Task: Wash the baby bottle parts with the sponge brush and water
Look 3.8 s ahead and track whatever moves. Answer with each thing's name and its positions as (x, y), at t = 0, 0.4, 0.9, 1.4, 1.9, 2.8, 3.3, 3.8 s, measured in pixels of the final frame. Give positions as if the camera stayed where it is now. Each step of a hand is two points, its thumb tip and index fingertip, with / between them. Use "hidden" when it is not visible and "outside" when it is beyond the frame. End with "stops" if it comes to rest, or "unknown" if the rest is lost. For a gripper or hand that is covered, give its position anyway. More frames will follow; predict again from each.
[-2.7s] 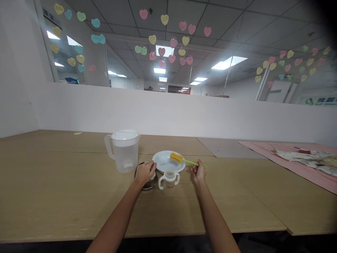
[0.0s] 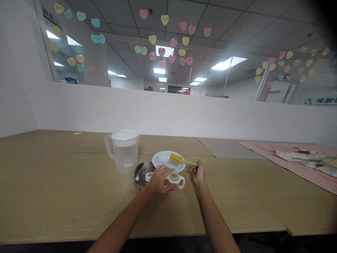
yellow sponge brush with green handle: (184, 161) (189, 156) (180, 158) (182, 158) (176, 159) (178, 159) (191, 161) (187, 166)
baby bottle with white handles: (174, 181) (166, 172) (159, 157) (159, 157) (160, 158) (156, 157) (151, 154) (178, 183)
left hand: (176, 185)/(176, 172) (171, 177)/(166, 162) (164, 159)/(162, 149) (160, 161)/(167, 152) (162, 162)/(167, 153) (156, 160)/(163, 153) (155, 156)/(150, 147) (182, 192)/(179, 173)
right hand: (198, 159)/(196, 163) (200, 156)/(197, 162) (191, 156)/(189, 160) (188, 156)/(185, 159) (185, 157)/(182, 159) (195, 155)/(190, 160) (199, 163)/(196, 163) (190, 168)/(188, 167)

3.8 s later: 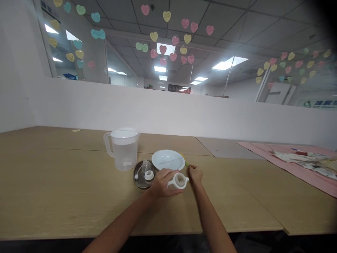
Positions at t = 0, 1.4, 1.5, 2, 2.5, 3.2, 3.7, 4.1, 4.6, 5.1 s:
bottle straw with weighted ball: (138, 171) hidden hidden (145, 165) (160, 152) (162, 162) (163, 163) (166, 159) (175, 158) (175, 156)
thin wire straw brush: (169, 161) (169, 161) (169, 161) (175, 162) (177, 161) (178, 158) (176, 159) (177, 158) (179, 158) hidden
left hand: (181, 191)/(179, 172) (143, 164)/(144, 160) (142, 164)/(144, 161) (142, 167)/(144, 163) (160, 154)/(161, 152) (164, 162)/(166, 160) (165, 163)/(166, 162) (169, 160)/(170, 159) (177, 159)/(180, 158) (173, 157)/(177, 155)
right hand: (189, 167)/(187, 167) (181, 164)/(181, 156) (180, 164)/(180, 156) (188, 159)/(188, 158) (198, 157)/(198, 157) (196, 155)/(195, 154) (191, 156)/(190, 155) (188, 156)/(188, 155) (184, 159)/(184, 157) (194, 156)/(195, 156)

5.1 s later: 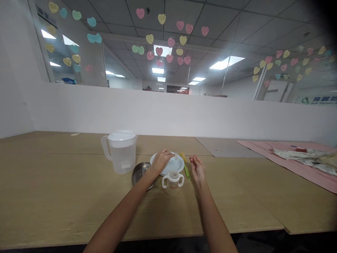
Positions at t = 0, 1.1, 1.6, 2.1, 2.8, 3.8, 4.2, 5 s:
white bottle collar with nipple: (147, 178) (147, 178) (147, 178) (147, 178) (147, 178) (151, 172) (159, 161) (180, 158)
bottle straw with weighted ball: (174, 157) (162, 163) (167, 153) (172, 155) (173, 176) (170, 184) stops
left hand: (172, 158)/(176, 156) (160, 166)/(163, 167) (168, 153)/(170, 152) (174, 152)/(175, 150) (175, 172)/(177, 171) (148, 169)/(150, 169) (155, 162)/(156, 160) (175, 159)/(176, 157)
right hand: (193, 157)/(194, 157) (194, 159)/(194, 158) (192, 159)/(192, 159) (189, 159)/(189, 159) (187, 160)/(187, 159) (187, 159)/(186, 159) (185, 160)/(182, 158) (180, 160)/(179, 154)

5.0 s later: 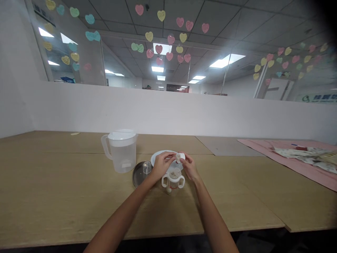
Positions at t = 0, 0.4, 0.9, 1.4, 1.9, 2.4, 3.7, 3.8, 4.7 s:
baby bottle with white handles: (174, 183) (174, 183) (174, 183) (174, 183) (174, 182) (168, 178) (166, 179) stops
white bottle collar with nipple: (181, 157) (181, 157) (181, 160) (187, 154) (185, 162) (172, 169) (167, 171) stops
left hand: (176, 158)/(177, 156) (176, 159)/(177, 159) (173, 158)/(175, 158) (172, 167)/(174, 156) (172, 178)/(178, 174) (167, 174)/(165, 164) (165, 173)/(167, 167) (167, 174)/(167, 167) (168, 175)/(167, 167)
right hand: (180, 159)/(179, 153) (180, 161)/(180, 153) (181, 162)/(179, 155) (186, 156)/(188, 151) (183, 159)/(183, 158) (171, 171)/(171, 162) (165, 177)/(169, 162) (165, 177)/(168, 164) (165, 176)/(170, 170)

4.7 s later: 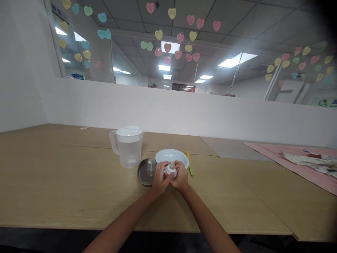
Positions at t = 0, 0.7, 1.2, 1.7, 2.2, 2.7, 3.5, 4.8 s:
clear bottle cap: (151, 165) (151, 165) (151, 165) (151, 165) (151, 165) (151, 165) (151, 165) (155, 154)
left hand: (172, 173)/(171, 165) (171, 173)/(169, 161) (172, 173)/(168, 161) (171, 173)/(169, 160) (171, 173)/(169, 160) (171, 173)/(168, 161) (171, 173)/(168, 161) (157, 160)/(152, 152)
right hand: (168, 174)/(174, 169) (168, 174)/(174, 165) (168, 174)/(173, 165) (167, 174)/(173, 163) (167, 173)/(172, 165) (167, 173)/(171, 165) (167, 173)/(172, 165) (165, 174)/(173, 160)

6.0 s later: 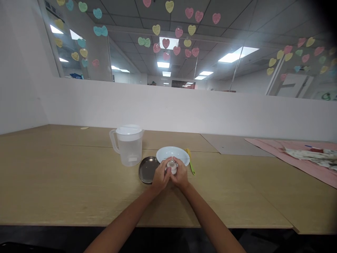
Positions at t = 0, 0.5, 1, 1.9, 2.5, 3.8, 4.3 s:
clear bottle cap: (172, 164) (173, 165) (172, 163) (174, 164) (177, 165) (181, 161) (184, 154)
left hand: (169, 168)/(172, 159) (170, 167)/(173, 159) (153, 157)/(148, 148) (173, 174)/(170, 158) (175, 175)/(172, 158) stops
right hand: (170, 170)/(173, 158) (170, 169)/(174, 158) (184, 162)/(191, 151) (173, 169)/(176, 157) (176, 168)/(178, 158) (179, 168)/(185, 157) (183, 159)/(186, 150)

